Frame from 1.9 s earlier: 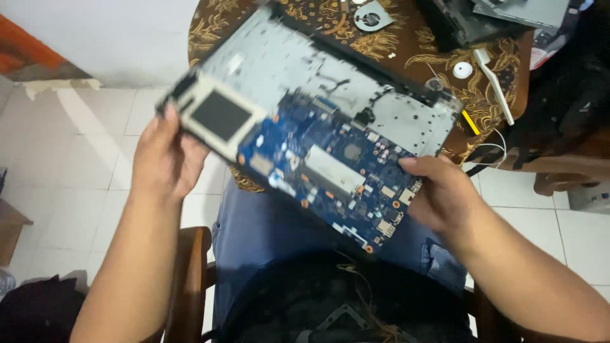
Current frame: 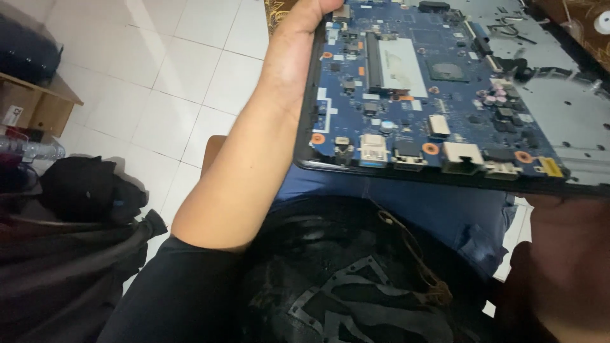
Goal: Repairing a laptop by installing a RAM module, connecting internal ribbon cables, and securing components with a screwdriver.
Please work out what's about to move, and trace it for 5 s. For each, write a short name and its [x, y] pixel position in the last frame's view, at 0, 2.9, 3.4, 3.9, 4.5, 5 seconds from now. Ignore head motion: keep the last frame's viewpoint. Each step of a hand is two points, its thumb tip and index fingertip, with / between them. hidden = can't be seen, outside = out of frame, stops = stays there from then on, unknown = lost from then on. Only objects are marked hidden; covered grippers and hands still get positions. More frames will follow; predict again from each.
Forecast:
open laptop chassis with blue motherboard: [467, 76] [495, 73] [495, 74] [466, 59] [449, 51] [441, 48]
left hand: [336, 1]/[352, 7] [353, 188]/[339, 156] [354, 191]/[349, 160] [288, 160]/[312, 114] [331, 37]/[339, 39] [330, 32]/[338, 34]

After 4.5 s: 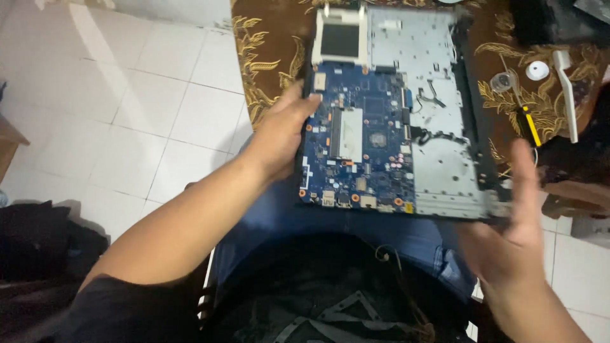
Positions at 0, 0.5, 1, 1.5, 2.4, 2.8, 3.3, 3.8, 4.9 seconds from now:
left hand: [318, 98]/[326, 85] [316, 102]/[324, 87] [316, 96]/[334, 80] [308, 101]/[327, 85] [309, 108]/[326, 89] [311, 109]/[326, 85] [311, 110]/[325, 83] [308, 98]/[324, 76] [338, 111]/[329, 77]
right hand: [473, 216]/[515, 156] [460, 238]/[491, 156] [458, 238]/[488, 155] [465, 240]/[489, 154] [467, 238]/[490, 153] [467, 237]/[490, 152] [467, 238]/[491, 152] [456, 239]/[482, 160] [449, 237]/[482, 159]

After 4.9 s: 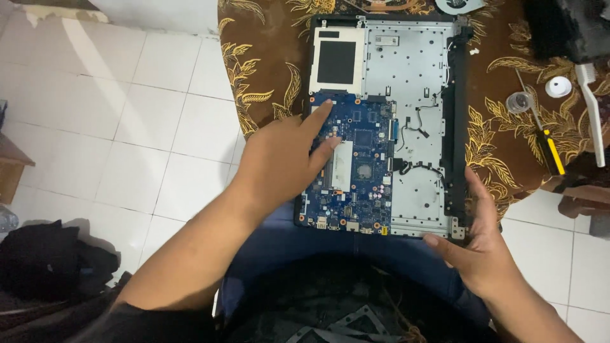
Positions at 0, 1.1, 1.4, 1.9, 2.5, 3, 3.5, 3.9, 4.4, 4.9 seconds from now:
open laptop chassis with blue motherboard: [386, 124] [381, 133] [379, 131] [378, 132] [379, 132] [377, 125] [367, 122] stops
green RAM module: hidden hidden outside outside [523, 65] [420, 140] [345, 167] [335, 161] stops
left hand: [335, 140]/[328, 100] [359, 139]/[360, 100] [361, 146]/[359, 98] [357, 147]/[356, 100] [358, 148]/[356, 101] [329, 97]/[332, 66] [325, 87]/[317, 77] [322, 88]/[318, 76] [323, 89]/[310, 100] [325, 89]/[312, 92]
right hand: [429, 238]/[468, 170] [573, 154]/[595, 141] [567, 117]/[578, 108] outside outside [436, 142]/[457, 96] [363, 159]/[366, 145] [356, 152]/[358, 153] [351, 152]/[354, 143] [352, 157]/[356, 135]

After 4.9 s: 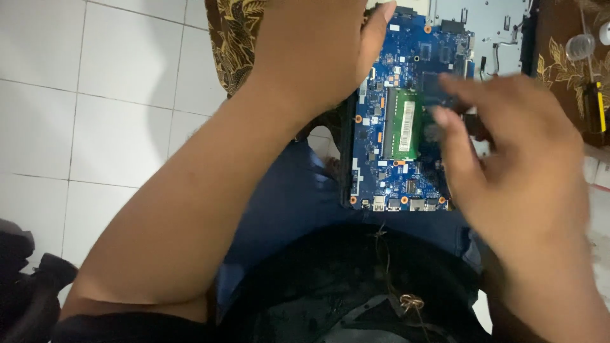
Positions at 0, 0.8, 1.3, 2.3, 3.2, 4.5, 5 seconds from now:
open laptop chassis with blue motherboard: [443, 67] [457, 85] [463, 76] [452, 75] [454, 112] [451, 97] [454, 98]
yellow and black screwdriver: [600, 93] [600, 93] [600, 93] hidden [447, 250] hidden [498, 58]
left hand: [390, 10]/[365, 15] [415, 111]/[408, 89] [419, 172]/[417, 102] [401, 161]/[392, 107] [408, 103]/[393, 106] [397, 135]/[397, 109] [407, 144]/[377, 153]
right hand: [435, 121]/[441, 89] [400, 183]/[403, 150] [491, 164]/[495, 129] [569, 181]/[576, 176] [441, 289]/[482, 291] unknown

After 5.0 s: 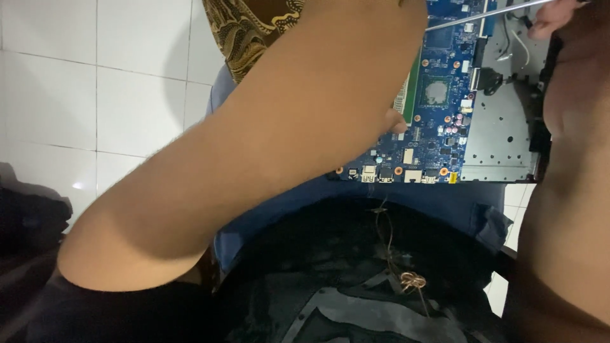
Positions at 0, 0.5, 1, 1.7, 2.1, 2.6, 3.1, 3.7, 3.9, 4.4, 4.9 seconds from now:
open laptop chassis with blue motherboard: [457, 52] [459, 50] [464, 47] [464, 47] [465, 45] [463, 33] [465, 33] [461, 34] [456, 32] [450, 32] [456, 34]
green RAM module: [408, 91] [406, 89] [406, 91] [406, 91] [406, 91] [404, 94] [400, 93] [398, 96] stops
yellow and black screwdriver: [534, 4] [516, 9] [544, 4] outside [566, 97] outside outside [588, 52] stops
white toothbrush: outside outside outside outside outside outside outside outside outside [559, 109] [530, 133]
left hand: [402, 112]/[364, 122] [395, 110]/[403, 47] [403, 119]/[401, 43] [404, 117]/[391, 46] [399, 116]/[391, 53] [405, 134]/[385, 59] [402, 135]/[395, 56] [400, 136]/[389, 62] stops
right hand: outside/[546, 36] outside/[546, 32] [602, 26]/[559, 5] outside/[564, 33] outside/[591, 73] outside outside outside outside [554, 132]/[564, 98] [546, 136]/[546, 119]

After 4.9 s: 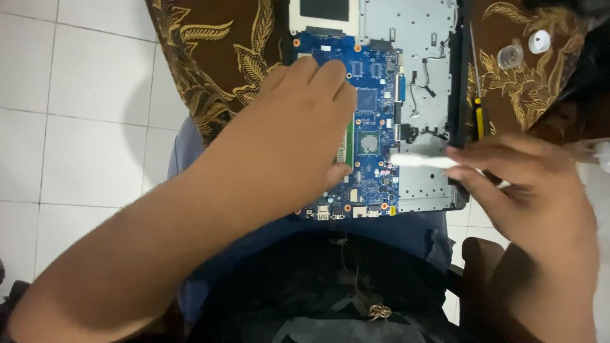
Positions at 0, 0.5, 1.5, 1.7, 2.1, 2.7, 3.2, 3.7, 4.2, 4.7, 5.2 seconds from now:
open laptop chassis with blue motherboard: [381, 93] [381, 92] [380, 87] [387, 86] [388, 85] [399, 91] [397, 92] [393, 89] [393, 86] [402, 94] [402, 94]
green RAM module: [346, 142] [340, 139] [323, 135] stops
white toothbrush: [448, 164] [475, 162] [556, 87] [555, 72] [551, 72] [539, 72] stops
small wireless card: hidden hidden hidden hidden hidden hidden hidden hidden hidden [499, 154] [447, 167]
left hand: [347, 169]/[333, 114] [348, 170]/[334, 112] [371, 136]/[365, 61] [364, 100]/[357, 36] [366, 93]/[361, 39] [370, 91]/[363, 28] [357, 81]/[357, 33] [350, 76]/[356, 32] [354, 77]/[360, 31] [437, 118]/[418, 100] [414, 158]/[405, 162]
right hand: [458, 166]/[457, 153] [485, 168]/[485, 152] [562, 114]/[567, 101] [553, 109]/[557, 86] [569, 114]/[588, 80] outside outside outside outside [511, 163]/[529, 153] [462, 202]/[471, 196]

